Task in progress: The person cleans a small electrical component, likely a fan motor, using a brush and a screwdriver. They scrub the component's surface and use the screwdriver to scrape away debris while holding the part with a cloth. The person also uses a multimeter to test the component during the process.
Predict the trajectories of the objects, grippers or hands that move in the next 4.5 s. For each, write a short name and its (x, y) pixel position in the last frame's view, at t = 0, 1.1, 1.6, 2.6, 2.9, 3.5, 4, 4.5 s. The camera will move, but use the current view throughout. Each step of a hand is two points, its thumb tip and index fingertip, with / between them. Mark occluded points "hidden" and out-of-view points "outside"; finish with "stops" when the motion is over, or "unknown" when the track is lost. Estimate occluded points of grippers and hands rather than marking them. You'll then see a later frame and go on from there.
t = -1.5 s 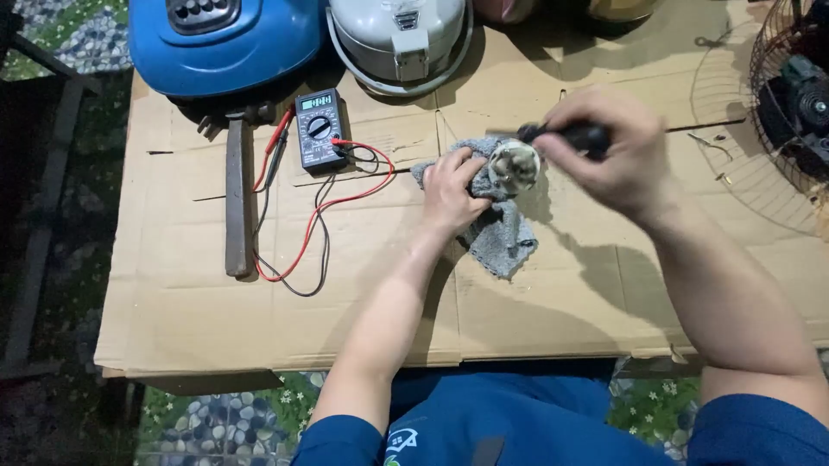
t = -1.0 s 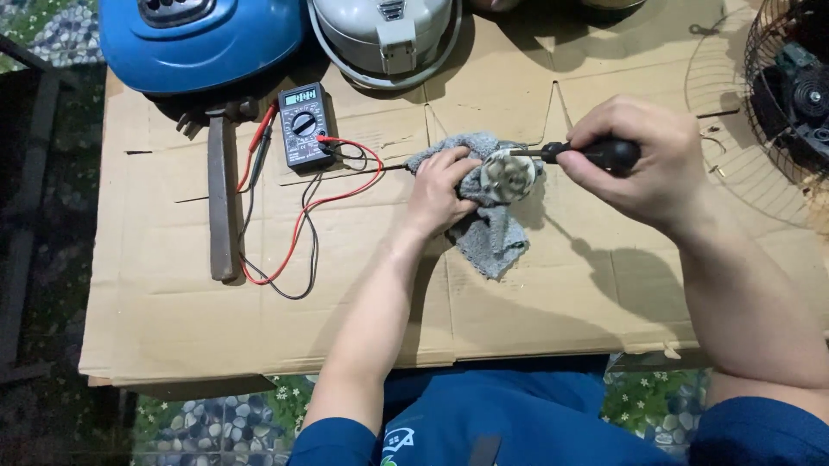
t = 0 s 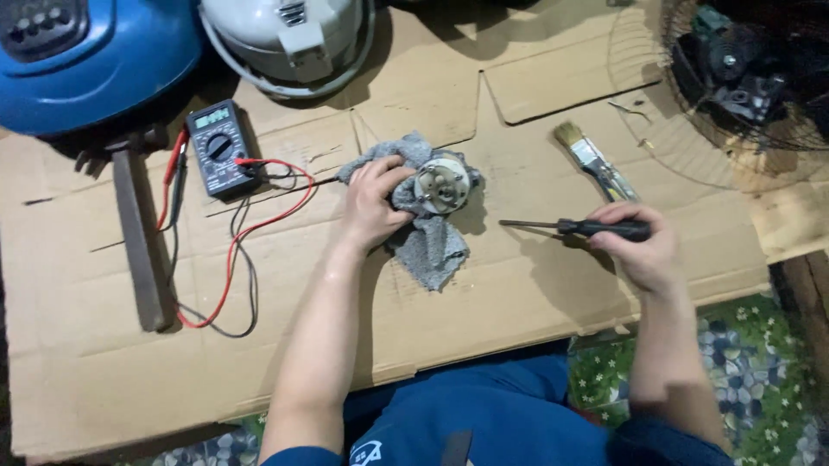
black-handled screwdriver: (576, 228) (529, 244) (492, 224) stops
small paintbrush: (596, 164) (596, 164) (596, 164) (596, 164) (585, 171) (495, 199) (497, 196) (533, 175)
small round metal motor: (442, 185) (444, 173) (443, 173) (451, 171) (449, 169) (449, 171) (450, 178) (448, 179)
right hand: (589, 241)/(604, 224) (526, 267)/(528, 236) (600, 174)/(615, 157) (469, 269)/(458, 258) (586, 197)/(616, 192) (567, 173)/(564, 158) (502, 188)/(500, 198) (511, 172)/(530, 173)

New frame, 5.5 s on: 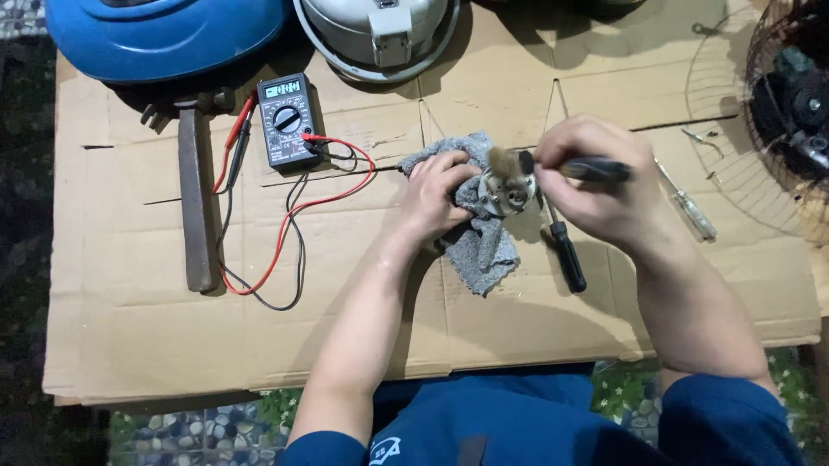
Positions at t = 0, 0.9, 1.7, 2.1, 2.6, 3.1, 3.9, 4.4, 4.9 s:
small paintbrush: (560, 164) (570, 177) (654, 198) (622, 196) (617, 209) (611, 198) (604, 207) (600, 189) (596, 184)
right hand: (541, 164)/(543, 170) (543, 177)/(550, 187) (640, 185)/(647, 194) (602, 183)/(610, 190) (595, 195)/(598, 208) (596, 185)/(597, 200) (583, 194)/(583, 206) (588, 180)/(587, 191) (585, 175)/(583, 184)

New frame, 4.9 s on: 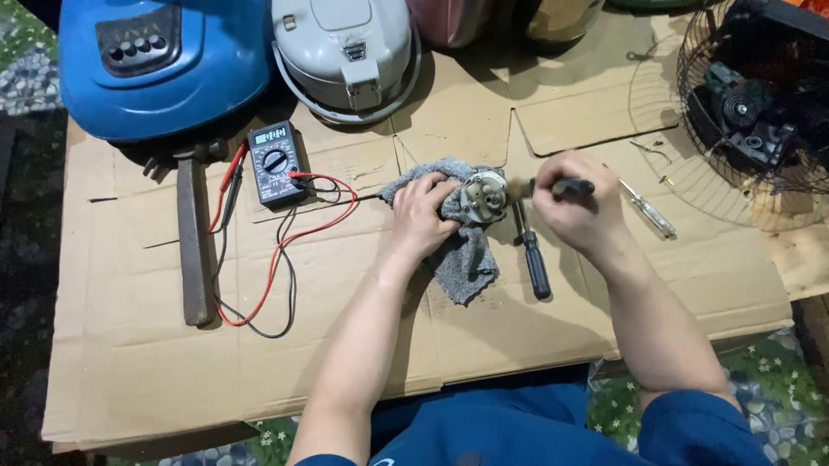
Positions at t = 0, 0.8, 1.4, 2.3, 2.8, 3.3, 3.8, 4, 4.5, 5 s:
small paintbrush: (549, 188) (552, 188) (575, 182) (520, 182) (487, 217) (588, 230) (588, 175) (557, 163) (513, 160) (535, 161)
right hand: (542, 183)/(539, 189) (544, 182)/(542, 191) (566, 173)/(566, 184) (497, 184)/(503, 192) (469, 224)/(471, 222) (565, 217)/(579, 229) (578, 163)/(585, 177) (541, 156)/(545, 166) (497, 158)/(496, 159) (524, 157)/(520, 154)

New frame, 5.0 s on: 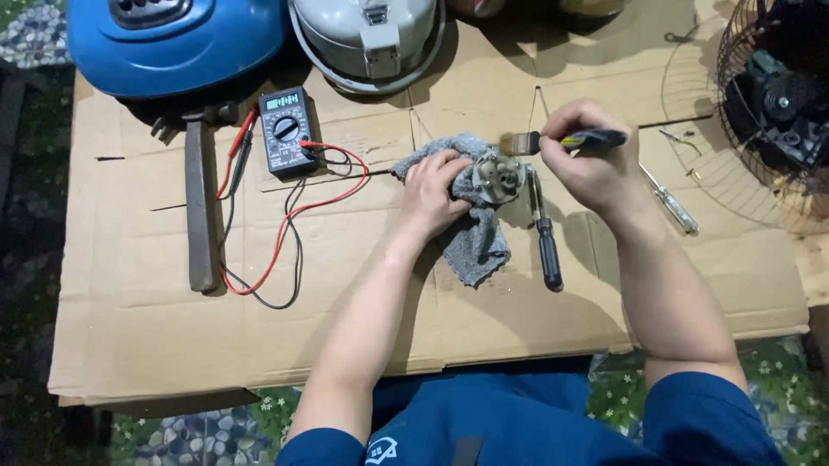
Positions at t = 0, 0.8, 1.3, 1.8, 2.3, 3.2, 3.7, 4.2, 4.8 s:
black-handled screwdriver: (545, 232) (545, 232) (545, 232) (545, 232) (545, 232) (545, 232) (545, 232) (545, 244) (584, 149)
small paintbrush: (561, 141) (566, 163) (531, 204) (489, 228) (547, 220) (606, 184) (632, 204) (601, 227) (601, 227)
right hand: (549, 136)/(546, 133) (559, 146)/(561, 156) (515, 187)/(524, 196) (486, 220)/(496, 218) (529, 210)/(533, 215) (545, 173)/(545, 174) (610, 214)/(604, 207) (552, 240)/(533, 241) (565, 157)/(606, 121)

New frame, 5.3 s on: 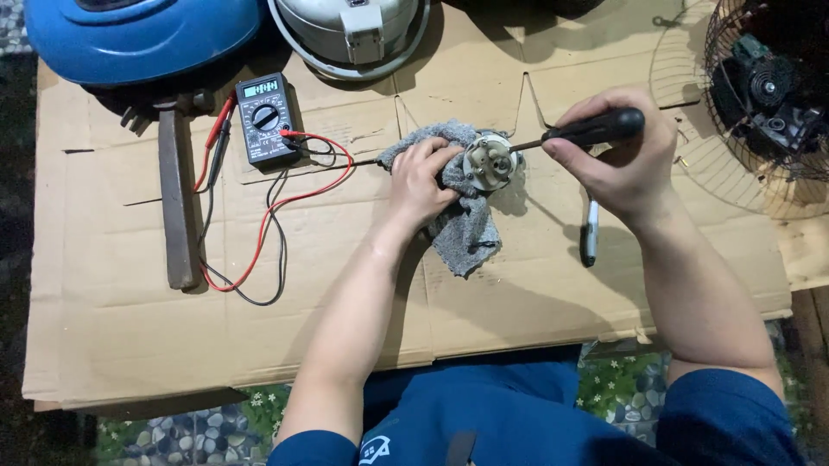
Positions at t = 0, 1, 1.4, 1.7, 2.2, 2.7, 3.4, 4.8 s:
black-handled screwdriver: (571, 133) (548, 147) (542, 147) (562, 129) (552, 158) (552, 147) (631, 181) (484, 102)
right hand: (543, 142)/(587, 110) (534, 156)/(555, 131) (532, 149)/(541, 133) (547, 130)/(569, 107) (564, 187)/(543, 166) (548, 176)/(536, 156) (591, 170)/(595, 159) (502, 127)/(529, 105)

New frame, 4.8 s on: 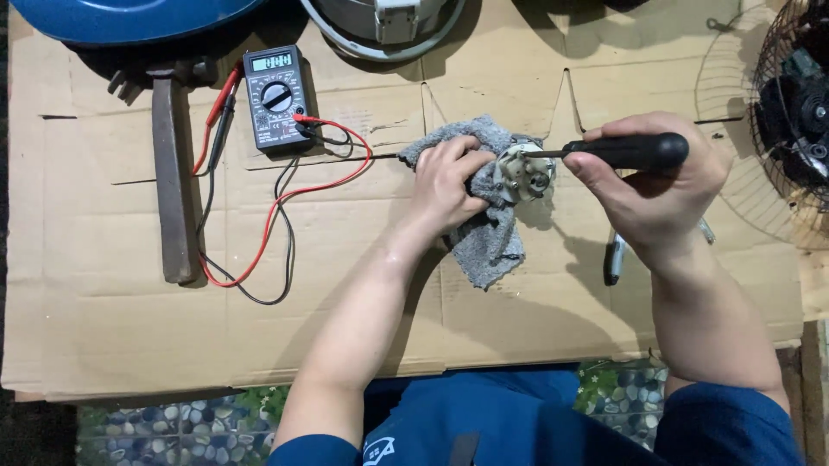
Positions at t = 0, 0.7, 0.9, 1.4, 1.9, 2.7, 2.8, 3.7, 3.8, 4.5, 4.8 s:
black-handled screwdriver: (592, 153) (590, 154) (585, 154) (583, 153) (569, 156) (573, 164) (564, 174) (580, 213) (577, 205) (569, 217) (560, 217)
right hand: (567, 153)/(602, 131) (573, 156)/(601, 138) (566, 156)/(595, 138) (541, 154)/(556, 163) (531, 162)/(549, 143) (544, 168)/(547, 144) (549, 189)/(543, 161) (560, 235)/(565, 212) (562, 213)/(570, 189) (553, 234)/(564, 208) (545, 221)/(560, 201)

